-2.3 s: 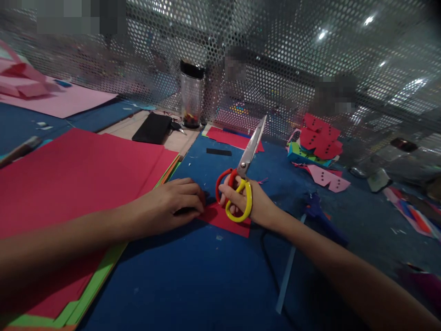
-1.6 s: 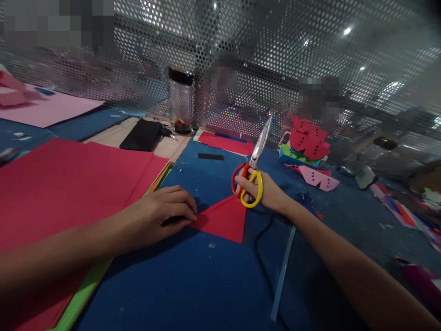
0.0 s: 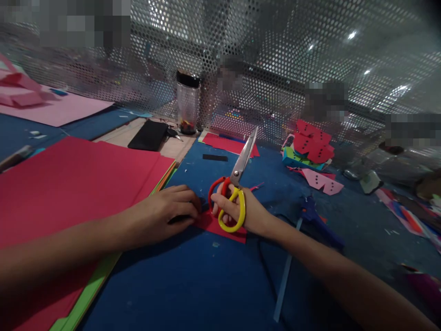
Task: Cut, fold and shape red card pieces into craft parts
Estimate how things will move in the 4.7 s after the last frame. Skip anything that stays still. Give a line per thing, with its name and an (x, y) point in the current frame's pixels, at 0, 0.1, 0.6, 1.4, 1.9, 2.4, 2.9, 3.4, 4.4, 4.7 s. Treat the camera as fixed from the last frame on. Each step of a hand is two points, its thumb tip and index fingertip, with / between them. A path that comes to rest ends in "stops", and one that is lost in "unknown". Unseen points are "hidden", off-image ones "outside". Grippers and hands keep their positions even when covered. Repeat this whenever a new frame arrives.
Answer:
folded red card piece: (220, 227) (217, 228) (217, 228) (226, 221) (228, 218) (229, 218) (229, 217) (229, 217) (226, 223) (225, 218)
red and yellow handled scissors: (234, 181) (233, 183) (233, 184) (252, 173) (263, 165) (264, 164) (263, 167) (257, 174) stops
left hand: (194, 216)/(198, 223) (193, 216)/(199, 223) (193, 216)/(199, 223) (195, 216)/(201, 221) (194, 217)/(202, 222) (194, 217)/(201, 223) (194, 216)/(201, 223) (193, 218)/(201, 223) (193, 208)/(201, 207) (196, 205)/(202, 202)
right hand: (210, 200)/(216, 203) (208, 202)/(214, 205) (207, 205)/(214, 208) (233, 185)/(237, 194) (244, 175)/(249, 186) (248, 175)/(253, 184) (253, 173)/(260, 174) (267, 179)/(266, 171) (243, 203)/(242, 201) (244, 201)/(244, 201)

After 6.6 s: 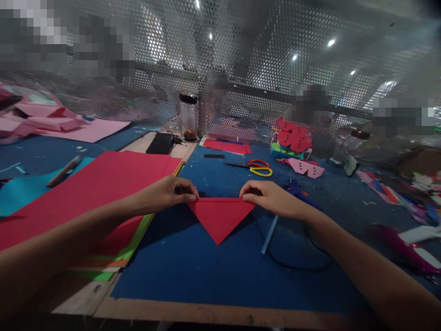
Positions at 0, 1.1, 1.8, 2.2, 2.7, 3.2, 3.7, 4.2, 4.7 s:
left hand: (199, 197)/(197, 201) (197, 199)/(194, 202) (199, 200)/(195, 204) (197, 203)/(195, 206) (201, 201)/(205, 204) (211, 252)/(225, 237) (212, 254)/(224, 233) stops
right hand: (245, 196)/(242, 199) (246, 209)/(243, 200) (236, 230)/(228, 225) (230, 235)/(229, 231) (226, 228)/(232, 228) (226, 225)/(231, 225) (231, 228)/(227, 224) stops

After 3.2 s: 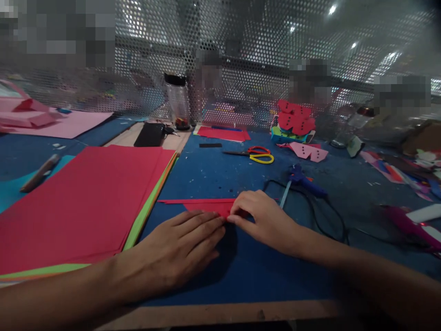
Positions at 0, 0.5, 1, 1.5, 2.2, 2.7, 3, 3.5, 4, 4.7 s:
left hand: (214, 249)/(228, 231) (216, 250)/(227, 227) (216, 254)/(228, 226) (217, 252)/(228, 226) (217, 247)/(228, 221) (216, 246)/(227, 224) (216, 245)/(226, 226) (215, 242)/(223, 223) (213, 232)/(213, 226) (210, 230)/(211, 224)
right hand: (229, 218)/(234, 217) (234, 221)/(229, 217) (234, 222)/(231, 219) (233, 223)/(231, 219) (233, 223)/(231, 220) (232, 227)/(227, 224) (230, 230)/(225, 225) (231, 229)/(229, 225) (234, 229)/(234, 225) (240, 231)/(238, 227)

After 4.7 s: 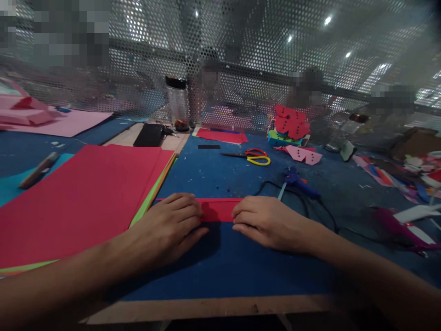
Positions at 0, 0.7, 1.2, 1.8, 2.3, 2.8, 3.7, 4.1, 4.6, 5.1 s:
folded red card piece: (217, 210) (217, 210) (216, 209) (219, 211) (221, 208) (217, 204) (197, 161) (192, 152) (195, 154) (201, 158)
red and yellow handled scissors: (246, 156) (246, 156) (246, 156) (246, 156) (246, 156) (247, 155) (272, 150) (249, 192) (245, 198) (242, 200)
left hand: (207, 229)/(208, 224) (205, 226)/(206, 225) (208, 231)/(214, 224) (205, 221)/(207, 221) (198, 201)/(204, 197) (190, 195)/(193, 198) (178, 170)/(180, 167) (175, 167)/(174, 165) (178, 166)/(177, 164) (184, 171)/(183, 169)
right hand: (236, 230)/(235, 227) (236, 230)/(237, 228) (229, 235)/(224, 224) (240, 221)/(239, 217) (292, 189)/(293, 183) (261, 158)/(260, 155) (263, 169)/(261, 169) (250, 208)/(251, 210) (245, 214)/(256, 215) (243, 218)/(254, 218)

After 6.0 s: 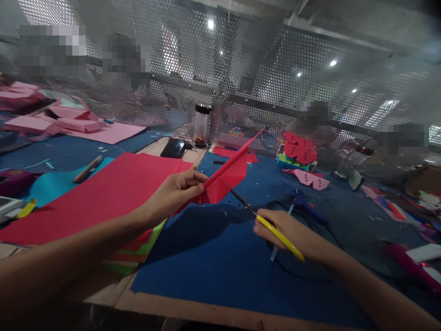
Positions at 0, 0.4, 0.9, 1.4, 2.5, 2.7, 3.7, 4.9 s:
folded red card piece: (225, 178) (226, 179) (225, 179) (225, 180) (225, 179) (225, 179) (222, 179) (224, 195)
red and yellow handled scissors: (255, 214) (255, 215) (256, 215) (256, 216) (256, 216) (256, 216) (254, 217) (250, 178)
right hand: (253, 231)/(265, 234) (254, 230)/(266, 235) (255, 230)/(267, 235) (255, 228)/(268, 235) (256, 227)/(269, 237) (257, 228)/(271, 236) (258, 231)/(267, 236) (261, 184)/(258, 181)

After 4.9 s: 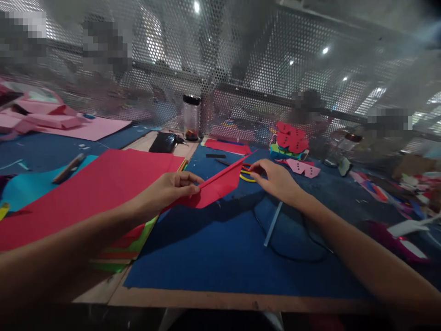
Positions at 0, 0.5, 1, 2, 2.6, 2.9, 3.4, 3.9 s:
folded red card piece: (216, 188) (214, 195) (217, 203) (231, 225) (238, 225) stops
blue hot glue gun: hidden (295, 188) (307, 191) (313, 194) stops
left hand: (203, 188)/(202, 185) (205, 194)/(201, 193) (209, 198)/(204, 199) (223, 216)/(223, 217) (231, 226)/(241, 228) (232, 229)/(240, 229) (229, 225)/(239, 227) (229, 230)/(238, 230)
right hand: (253, 174)/(251, 172) (297, 191)/(299, 189) (314, 195)/(313, 191) (250, 232)/(248, 233) (247, 234)/(248, 233) (246, 235)/(247, 233) (248, 228)/(251, 232) (248, 229)/(250, 232)

